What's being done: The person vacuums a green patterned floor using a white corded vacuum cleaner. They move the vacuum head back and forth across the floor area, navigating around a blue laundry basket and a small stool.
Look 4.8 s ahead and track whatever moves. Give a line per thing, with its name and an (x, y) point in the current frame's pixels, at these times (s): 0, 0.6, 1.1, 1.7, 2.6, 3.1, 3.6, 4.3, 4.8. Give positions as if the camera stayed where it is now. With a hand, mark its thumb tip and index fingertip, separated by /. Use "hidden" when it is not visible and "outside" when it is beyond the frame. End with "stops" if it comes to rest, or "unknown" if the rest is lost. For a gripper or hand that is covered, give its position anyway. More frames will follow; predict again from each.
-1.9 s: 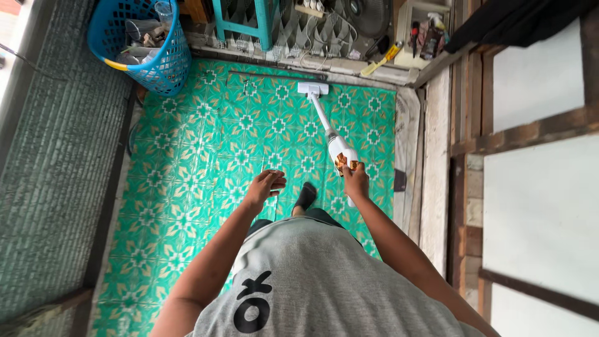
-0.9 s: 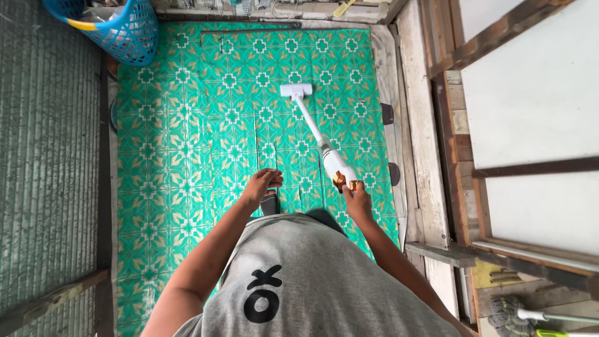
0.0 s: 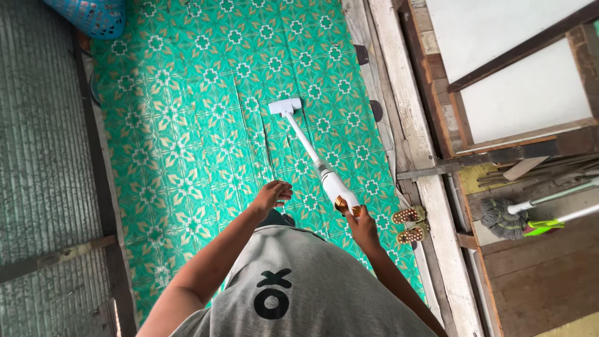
white stick vacuum cleaner: (322, 168) (306, 98) (286, 8) outside (283, 4) (312, 110) (333, 181) (309, 85) (280, 6)
left hand: (285, 183)/(290, 187) (268, 128)/(273, 133) (244, 42)/(250, 47) outside (238, 27)/(247, 34) (265, 133)/(272, 136) (310, 196)/(316, 198) (274, 118)/(281, 121) (252, 33)/(259, 41)
right hand: (347, 212)/(356, 209) (328, 135)/(338, 134) (308, 41)/(317, 42) outside (312, 33)/(322, 37) (338, 144)/(349, 141) (363, 225)/(372, 222) (330, 118)/(340, 119) (303, 37)/(313, 40)

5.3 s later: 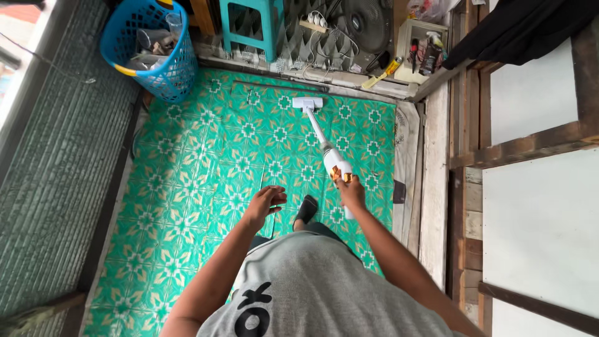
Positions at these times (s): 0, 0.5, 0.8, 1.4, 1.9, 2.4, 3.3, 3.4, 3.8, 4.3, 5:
white stick vacuum cleaner: (326, 146) (335, 180) (330, 246) outside outside outside (331, 182) (334, 172) (339, 164) (332, 252) outside
left hand: (276, 188)/(282, 189) (291, 206)/(298, 209) (287, 258)/(293, 260) outside outside outside (280, 222)/(287, 225) (278, 209)/(285, 212) (279, 204)/(286, 207) (282, 279)/(289, 281) outside
right hand: (339, 179)/(349, 180) (357, 215)/(366, 215) (347, 299)/(357, 299) outside outside outside (342, 219)/(351, 221) (347, 205)/(355, 206) (355, 196)/(362, 199) (347, 294)/(355, 295) outside

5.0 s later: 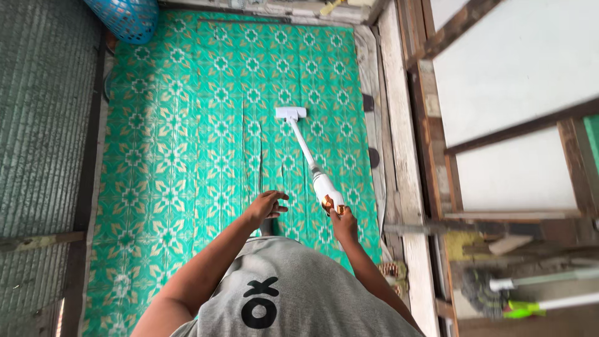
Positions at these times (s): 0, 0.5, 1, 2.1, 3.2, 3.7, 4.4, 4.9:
white stick vacuum cleaner: (314, 168) (330, 218) (329, 215) (315, 16) (312, 6) (316, 124) (326, 199) (319, 157)
left hand: (279, 192)/(287, 198) (301, 256)/(307, 260) (293, 248)/(299, 253) (273, 38)/(280, 46) (273, 17)/(280, 26) (275, 137)/(280, 143) (296, 232)/(301, 236) (288, 193)/(294, 199)
right hand: (331, 208)/(341, 209) (347, 267)/(357, 266) (347, 263)/(355, 264) (333, 44)/(340, 50) (328, 34)/(334, 42) (334, 158)/(341, 162) (341, 243)/(350, 242) (335, 194)/(342, 197)

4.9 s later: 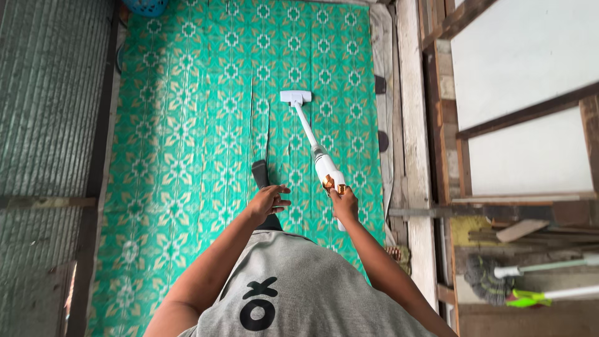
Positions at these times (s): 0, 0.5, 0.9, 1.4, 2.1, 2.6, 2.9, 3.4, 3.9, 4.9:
white stick vacuum cleaner: (316, 151) (309, 37) outside outside outside (308, 91) (309, 146) (306, 160) (308, 73) outside
left hand: (281, 186)/(288, 192) (272, 51)/(279, 60) outside outside (272, 3)/(279, 14) (274, 103)/(280, 111) (282, 171)/(288, 180) (274, 181)/(280, 188) (280, 88)/(285, 98) outside
right hand: (332, 190)/(339, 194) (325, 68)/(332, 76) outside/(326, 8) outside (316, 24)/(325, 34) (323, 127)/(331, 132) (324, 189)/(333, 192) (320, 200)/(329, 203) (322, 107)/(330, 115) outside

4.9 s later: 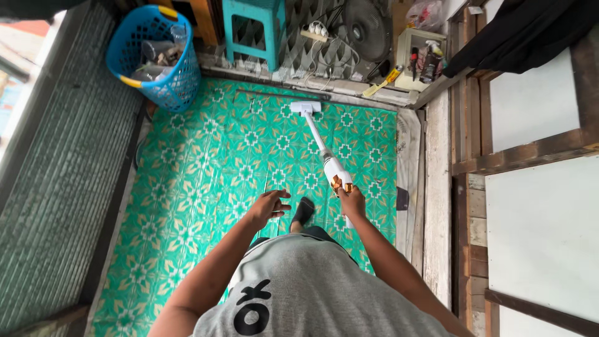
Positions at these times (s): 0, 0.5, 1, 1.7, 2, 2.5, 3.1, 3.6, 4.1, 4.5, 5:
white stick vacuum cleaner: (326, 154) (326, 170) (320, 262) outside outside (310, 298) (324, 182) (325, 129) (326, 165) (320, 234) outside
left hand: (281, 190)/(288, 196) (284, 207)/(291, 213) (266, 297)/(272, 301) outside outside (273, 336)/outside (287, 215)/(294, 223) (284, 155)/(290, 161) (280, 185)/(285, 192) (275, 257)/(281, 262) outside
right hand: (340, 187)/(347, 191) (343, 207)/(351, 212) (336, 310)/(344, 311) outside outside outside (339, 222)/(347, 225) (337, 157)/(342, 162) (341, 200)/(344, 207) (335, 280)/(339, 288) outside

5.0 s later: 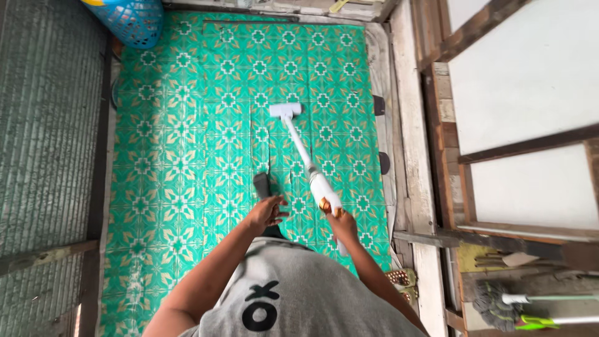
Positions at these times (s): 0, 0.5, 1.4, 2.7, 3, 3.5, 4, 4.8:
white stick vacuum cleaner: (313, 170) (307, 207) (296, 37) (294, 4) (301, 47) (314, 156) (310, 166) (296, 22)
left hand: (281, 196)/(286, 205) (280, 232)/(285, 238) (267, 56)/(273, 66) (268, 20)/(274, 32) (264, 65)/(269, 74) (279, 189)/(282, 198) (283, 193)/(287, 201) (263, 45)/(268, 55)
right hand: (328, 214)/(333, 220) (323, 253)/(328, 258) (308, 65)/(314, 80) (312, 35)/(316, 46) (317, 77)/(321, 86) (332, 201)/(336, 206) (327, 213)/(330, 217) (313, 55)/(316, 65)

